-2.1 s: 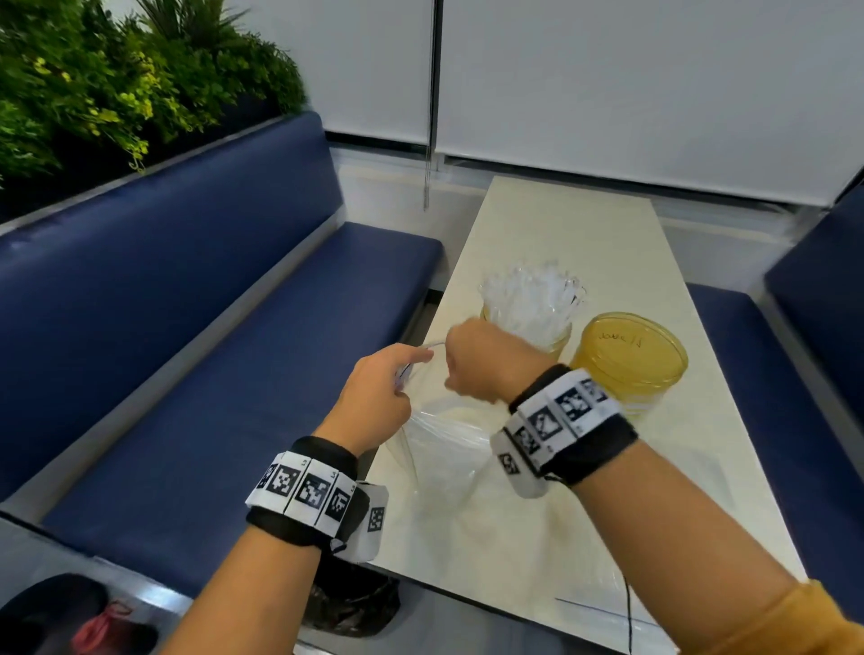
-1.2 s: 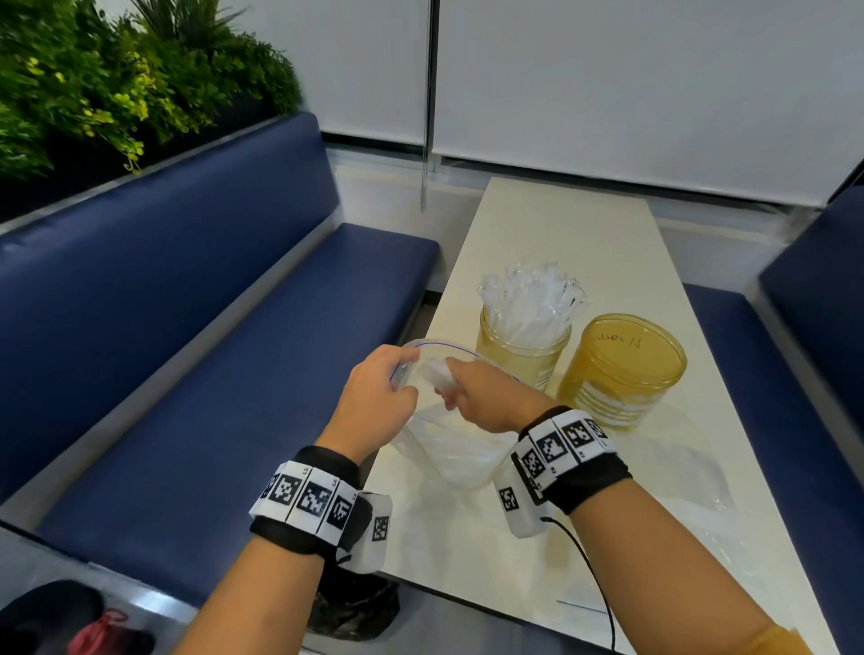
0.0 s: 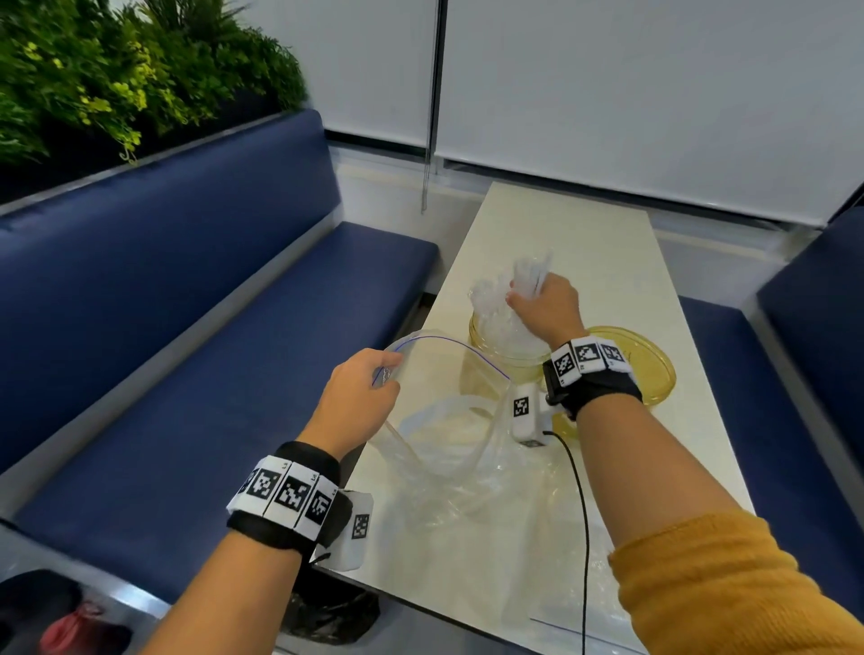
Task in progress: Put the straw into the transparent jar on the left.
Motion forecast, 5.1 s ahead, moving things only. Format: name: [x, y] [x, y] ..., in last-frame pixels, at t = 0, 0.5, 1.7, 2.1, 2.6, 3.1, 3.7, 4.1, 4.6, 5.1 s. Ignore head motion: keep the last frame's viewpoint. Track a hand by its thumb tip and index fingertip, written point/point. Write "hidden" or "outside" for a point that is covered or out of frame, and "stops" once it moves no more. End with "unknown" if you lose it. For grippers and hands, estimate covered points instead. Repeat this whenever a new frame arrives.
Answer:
clear zip bag with few straws: [448, 432] [452, 434] [421, 474] [418, 461] [426, 439] [431, 435] [437, 433] [442, 433] [434, 444] [469, 475]
bunch of white wrapped straws: [524, 297] [505, 316] hidden hidden hidden hidden hidden hidden hidden hidden
small bunch of white wrapped straws: hidden hidden hidden [411, 412] [493, 239] [540, 273] [515, 306] hidden hidden hidden
left hand: [389, 379]/[396, 354] [394, 382]/[403, 359] [402, 427]/[473, 380] [366, 414]/[407, 366] [374, 417]/[382, 367] [371, 418]/[383, 373] [378, 415]/[389, 370] [381, 413]/[396, 369] [387, 434]/[392, 385] [424, 429]/[437, 398]
right hand: [511, 294]/[518, 289] [498, 290]/[502, 290] [447, 454]/[466, 451] [430, 427]/[419, 439] [478, 184]/[460, 233] [532, 239]/[517, 266] [527, 275]/[523, 275] [497, 269]/[500, 260] [517, 292]/[526, 274] [512, 413]/[515, 414]

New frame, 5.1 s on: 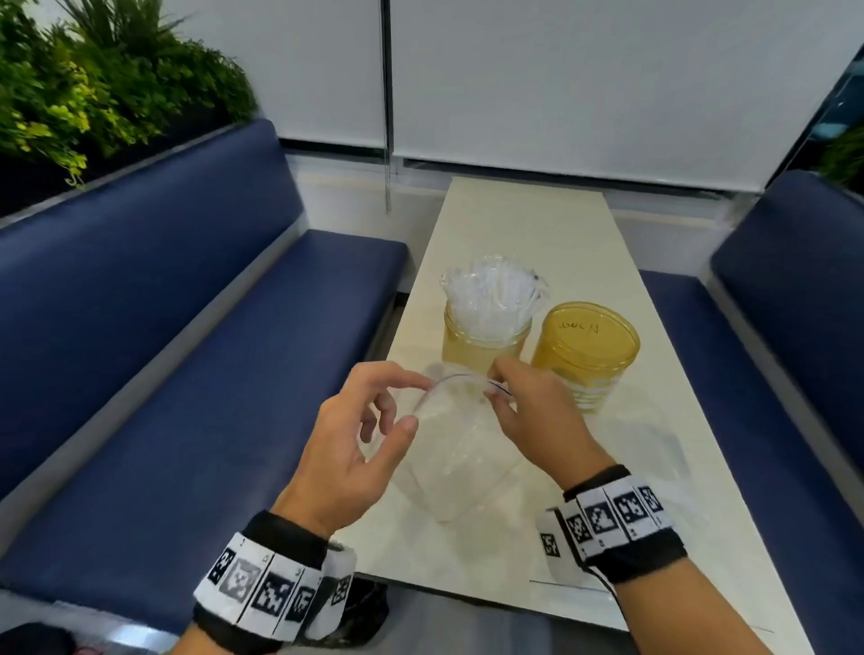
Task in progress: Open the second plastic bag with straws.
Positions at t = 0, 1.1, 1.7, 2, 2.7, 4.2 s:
clear zip bag with few straws: [456, 448] [456, 477] [535, 519] [502, 631] stops
clear zip bag full of straws: [635, 473] [605, 506] [708, 418] [655, 366] [557, 369] [573, 463]
left hand: [410, 411]/[419, 381] [499, 533]/[502, 478] [561, 506]/[537, 463] [573, 419]/[541, 304] [516, 443]/[502, 403] [587, 376]/[579, 398]
right hand: [493, 391]/[496, 391] [652, 485]/[681, 498] [725, 386]/[729, 359] [575, 378]/[553, 344] [628, 305]/[607, 311] [603, 361]/[593, 423]

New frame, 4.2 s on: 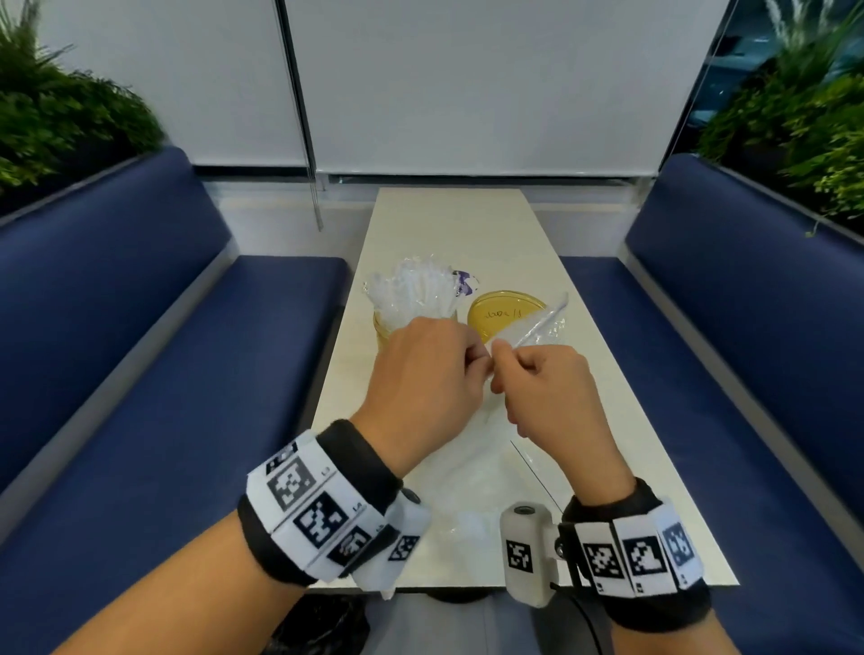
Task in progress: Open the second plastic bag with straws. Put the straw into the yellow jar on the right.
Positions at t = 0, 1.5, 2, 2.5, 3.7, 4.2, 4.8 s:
clear zip bag full of straws: [473, 432] [472, 444] [467, 450] [463, 451] [458, 447] [455, 460] [449, 466]
bunch of clear wrapped straws: hidden hidden hidden hidden hidden [423, 382] [404, 361]
left hand: [486, 354]/[482, 375] [467, 361]/[470, 389] [452, 366]/[440, 385] [445, 356]/[428, 378] [411, 375]/[420, 340] [484, 397]/[428, 363] [432, 360]/[432, 354]
right hand: [499, 338]/[499, 395] [462, 378]/[482, 402] [485, 360]/[500, 390] [536, 368]/[513, 349] [428, 367]/[450, 356] [395, 311]/[419, 314] [365, 359]/[406, 354]

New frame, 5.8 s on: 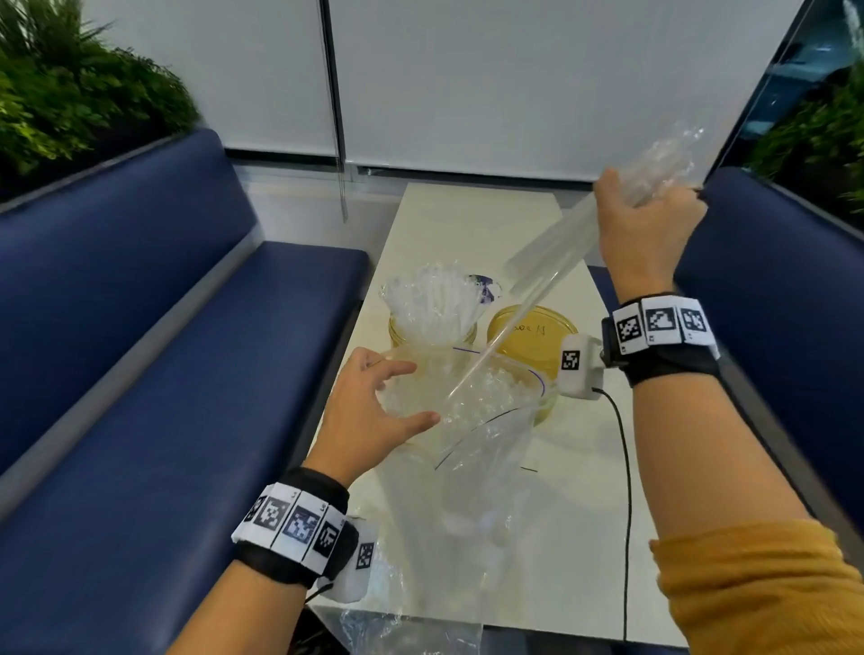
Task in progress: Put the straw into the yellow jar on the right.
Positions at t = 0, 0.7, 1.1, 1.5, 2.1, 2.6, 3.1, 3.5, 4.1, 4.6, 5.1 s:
clear zip bag full of straws: [459, 473] [465, 474] [468, 475] [465, 475] [468, 470] [471, 471] [460, 477] [451, 486] [447, 483] [449, 489] [456, 472]
bunch of clear wrapped straws: [601, 216] [704, 124] [584, 258] [560, 273] [540, 311] [526, 320] stops
bunch of clear wrapped straws: hidden hidden hidden hidden hidden hidden hidden hidden [429, 383] [402, 376] [602, 164]
left hand: [441, 413]/[419, 366] [439, 404]/[425, 373] [442, 408]/[429, 379] [437, 406]/[426, 381] [440, 398]/[431, 376] [440, 398]/[437, 377] [434, 412]/[427, 358] [426, 416]/[420, 354] [472, 419]/[424, 358] [427, 379]/[429, 369] [431, 402]/[417, 376]
right hand: [614, 167]/[614, 213] [725, 62]/[713, 104] [579, 212]/[587, 258] [552, 240]/[566, 266] [523, 299]/[547, 322] [516, 283]/[530, 262] [437, 305]/[457, 320] [408, 397]/[418, 361] [390, 315]/[420, 316] [364, 356]/[405, 368] [594, 95]/[594, 167]

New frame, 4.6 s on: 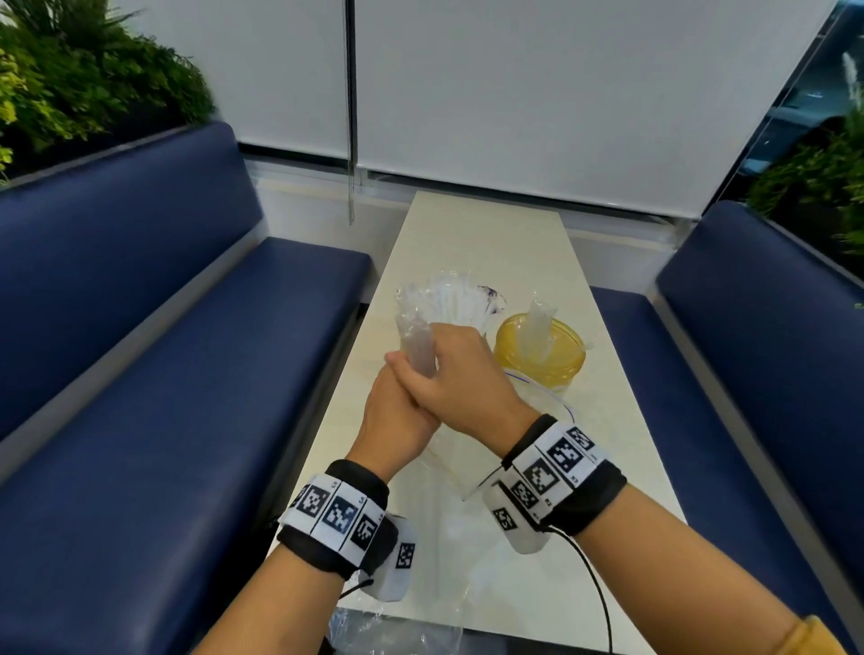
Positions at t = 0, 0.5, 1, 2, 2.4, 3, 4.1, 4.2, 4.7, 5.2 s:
clear zip bag full of straws: [459, 493] [465, 477] [459, 474] [439, 488] [441, 486] [445, 495] [462, 472] [468, 464] stops
bunch of clear wrapped straws: [423, 378] [636, 190] [553, 325] hidden hidden hidden hidden hidden hidden hidden
thick bunch of clear wrapped straws: hidden hidden hidden hidden [420, 472] [418, 392] [579, 201] [632, 179] [550, 312] [537, 325]
left hand: [442, 383]/[446, 374] [444, 407]/[432, 380] [398, 390]/[410, 383] [400, 424]/[412, 359] [400, 421]/[405, 363] [474, 410]/[430, 343] [453, 423]/[431, 387] [451, 417]/[430, 385] [442, 407]/[428, 377] [443, 399]/[433, 373]
right hand: [387, 356]/[426, 371] [635, 127]/[627, 192] [533, 315]/[561, 338] [395, 432]/[400, 391] [392, 421]/[407, 405] [378, 334]/[398, 322] [560, 147]/[585, 174] [615, 132]/[643, 168] [537, 285]/[552, 299] [523, 290]/[556, 253]

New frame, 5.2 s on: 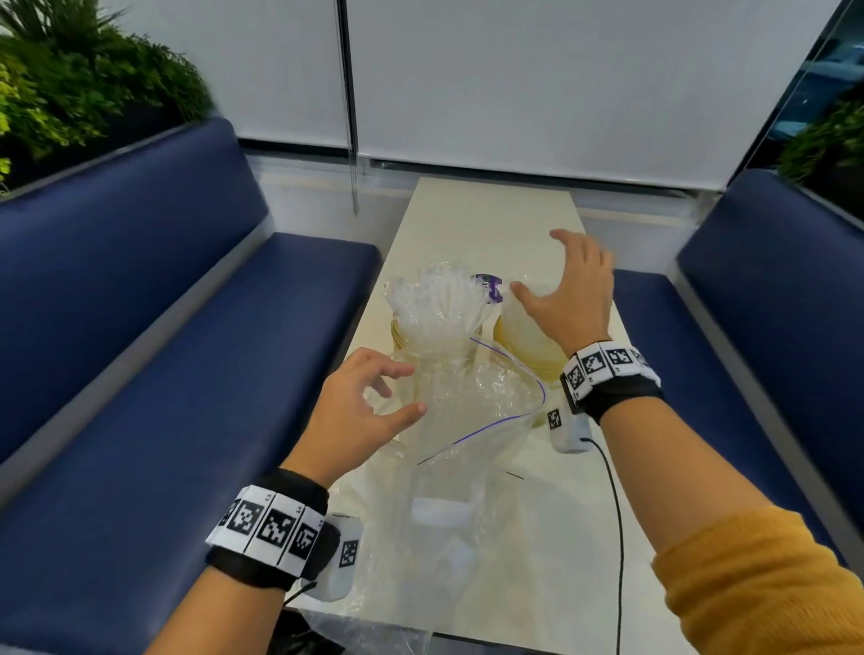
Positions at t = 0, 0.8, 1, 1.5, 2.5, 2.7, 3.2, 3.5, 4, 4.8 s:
clear zip bag full of straws: [459, 466] [447, 484] [445, 485] [441, 480] [437, 491] [443, 491] [475, 468] [485, 462] [495, 454] [504, 470]
slim bunch of clear wrapped straws: hidden hidden hidden hidden [402, 371] [421, 370] [613, 162] [577, 271] [546, 316] hidden
left hand: [426, 402]/[416, 374] [415, 418]/[421, 364] [411, 427]/[423, 364] [412, 423]/[414, 363] [431, 377]/[434, 381] [462, 412]/[446, 376] [470, 433]/[473, 385] [468, 419]/[486, 375] [484, 406]/[499, 362] [504, 403]/[521, 359]
right hand: [516, 280]/[552, 238] [427, 377]/[436, 383] [419, 441]/[410, 413] [408, 414]/[448, 410] [361, 372]/[416, 385] [401, 354]/[427, 375] [602, 98]/[608, 157] [568, 227]/[588, 250] [532, 283]/[566, 268] [509, 401]/[509, 404]

